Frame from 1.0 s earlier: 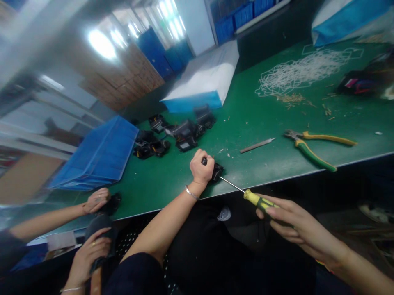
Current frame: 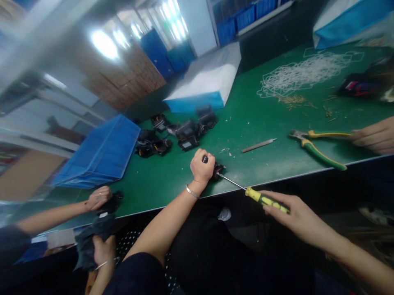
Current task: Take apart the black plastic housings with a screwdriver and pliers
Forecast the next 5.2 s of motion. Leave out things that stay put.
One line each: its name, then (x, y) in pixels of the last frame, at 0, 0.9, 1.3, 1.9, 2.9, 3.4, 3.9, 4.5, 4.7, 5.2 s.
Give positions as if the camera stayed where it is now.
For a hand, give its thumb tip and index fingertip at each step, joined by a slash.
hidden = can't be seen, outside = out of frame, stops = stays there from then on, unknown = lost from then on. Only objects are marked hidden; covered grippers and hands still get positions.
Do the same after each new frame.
yellow and green screwdriver: (254, 195) (279, 173) (309, 173) (295, 180) (260, 205) (258, 201) (257, 200) (259, 202) (257, 203) (253, 197)
left hand: (209, 155)/(208, 162) (211, 154)/(209, 154) unknown
right hand: (269, 204)/(258, 194) (298, 188)/(288, 174) (318, 192)/(314, 177) (300, 198)/(295, 186) (268, 215)/(258, 201) (265, 213)/(258, 199) (264, 211)/(258, 198) (271, 211)/(261, 203) (268, 209)/(255, 206) (259, 203)/(251, 198)

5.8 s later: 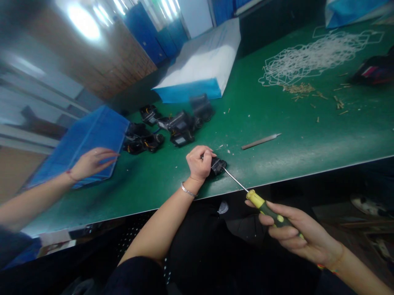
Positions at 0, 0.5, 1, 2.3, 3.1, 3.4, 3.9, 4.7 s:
yellow and green screwdriver: (257, 201) (257, 201) (257, 200) (260, 204) (257, 201) (278, 159) (189, 156) (189, 156)
black plastic housing: (215, 166) (216, 166) (216, 166) (214, 167) (212, 168) (210, 169) (203, 166) (196, 165)
left hand: (208, 151)/(214, 158) (208, 152)/(214, 158) (208, 152)/(214, 159) (207, 153)/(213, 159) (204, 153)/(210, 159) (199, 154)/(206, 161) (186, 157)/(195, 164) (179, 157)/(190, 163)
right hand: (269, 205)/(255, 203) (267, 205)/(253, 205) (261, 208)/(252, 194) (276, 206)/(263, 184) (287, 202)/(268, 194) (285, 167)/(288, 148) (212, 156)/(211, 174) (205, 164)/(212, 153)

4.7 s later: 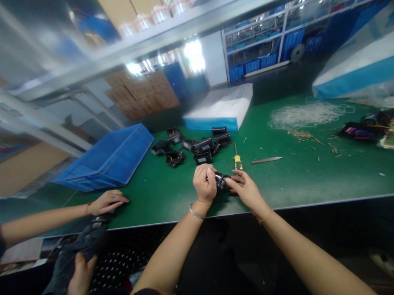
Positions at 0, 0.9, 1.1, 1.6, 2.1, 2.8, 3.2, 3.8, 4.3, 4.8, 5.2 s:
black plastic housing: (220, 180) (220, 181) (220, 180) (216, 179) (224, 184) (222, 177) (220, 175) (219, 174) (210, 172) (193, 191) (197, 193)
small black end cap: hidden hidden hidden hidden hidden (234, 180) (231, 178) (229, 178) (237, 175) (137, 139) hidden
left hand: (210, 171)/(216, 178) (210, 172)/(216, 180) (210, 172)/(215, 180) (204, 166)/(211, 175) (212, 161)/(221, 173) (218, 170)/(217, 164) (214, 169)/(212, 164) (212, 169)/(210, 163) (201, 166)/(201, 163) (175, 186)/(177, 186) (194, 202)/(184, 189)
right hand: (228, 181)/(232, 173) (227, 183)/(229, 177) (227, 185)/(235, 169) (225, 212)/(222, 205) (221, 196)/(223, 177) (232, 188)/(234, 176) (231, 183)/(234, 173) (230, 180)/(234, 170) (236, 181)/(240, 172) (134, 122)/(140, 126) (190, 178)/(188, 175)

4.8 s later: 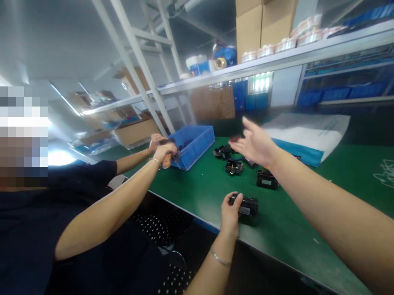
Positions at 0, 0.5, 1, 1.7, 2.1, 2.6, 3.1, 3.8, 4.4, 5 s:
yellow and green screwdriver: (333, 208) (333, 208) (333, 208) (333, 208) (333, 207) outside outside outside outside outside
black plastic housing: (245, 206) (248, 210) (259, 151) (263, 156) stops
black plastic housing: (234, 167) (234, 167) (234, 167) (233, 167) (247, 205) (303, 229) stops
left hand: (241, 195)/(237, 193) (252, 220)/(243, 201) (271, 157)/(261, 150) (240, 167)/(236, 164) (257, 209)/(252, 199) (317, 222)/(315, 223) (317, 211)/(313, 221) (313, 212)/(313, 221) (313, 212)/(314, 221) (310, 213)/(312, 221)
right hand: (245, 127)/(238, 130) (268, 197)/(261, 191) outside/(391, 262) (367, 265)/(373, 240) (325, 219)/(328, 218) outside outside outside outside outside

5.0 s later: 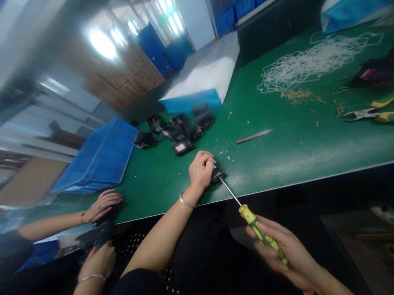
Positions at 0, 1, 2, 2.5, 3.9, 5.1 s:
yellow and green screwdriver: (249, 216) (250, 214) (255, 201) (254, 210) (291, 200) (254, 217)
left hand: (211, 160)/(215, 165) (213, 161)/(216, 166) (212, 159)/(216, 164) (211, 159)/(216, 164) (211, 188)/(207, 154) (208, 163)/(214, 169)
right hand: (258, 223)/(250, 220) (253, 223)/(246, 207) (268, 221)/(255, 201) (263, 216)/(253, 207) (294, 221)/(295, 198) (264, 232)/(253, 212)

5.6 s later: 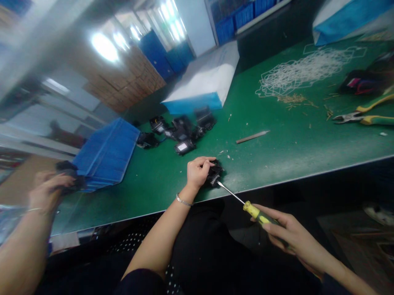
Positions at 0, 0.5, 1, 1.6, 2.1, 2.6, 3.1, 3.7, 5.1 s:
yellow and green screwdriver: (252, 211) (252, 210) (252, 210) (249, 211) (254, 199) (254, 199) (263, 156) (235, 148) (235, 148)
black plastic housing: (214, 173) (214, 173) (214, 173) (214, 174) (214, 173) (214, 173) (204, 171) (194, 167) (197, 168)
left hand: (209, 161)/(215, 167) (209, 161)/(215, 168) (209, 162)/(215, 168) (208, 163)/(215, 169) (206, 163)/(214, 168) (206, 163)/(214, 168) (194, 158)/(203, 163) (177, 160)/(190, 163) (181, 158)/(191, 161)
right hand: (261, 222)/(251, 206) (260, 220)/(250, 205) (264, 215)/(252, 208) (251, 218)/(243, 202) (263, 207)/(254, 191) (261, 206)/(251, 193) (264, 163)/(262, 153) (199, 175)/(203, 175) (202, 175)/(205, 164)

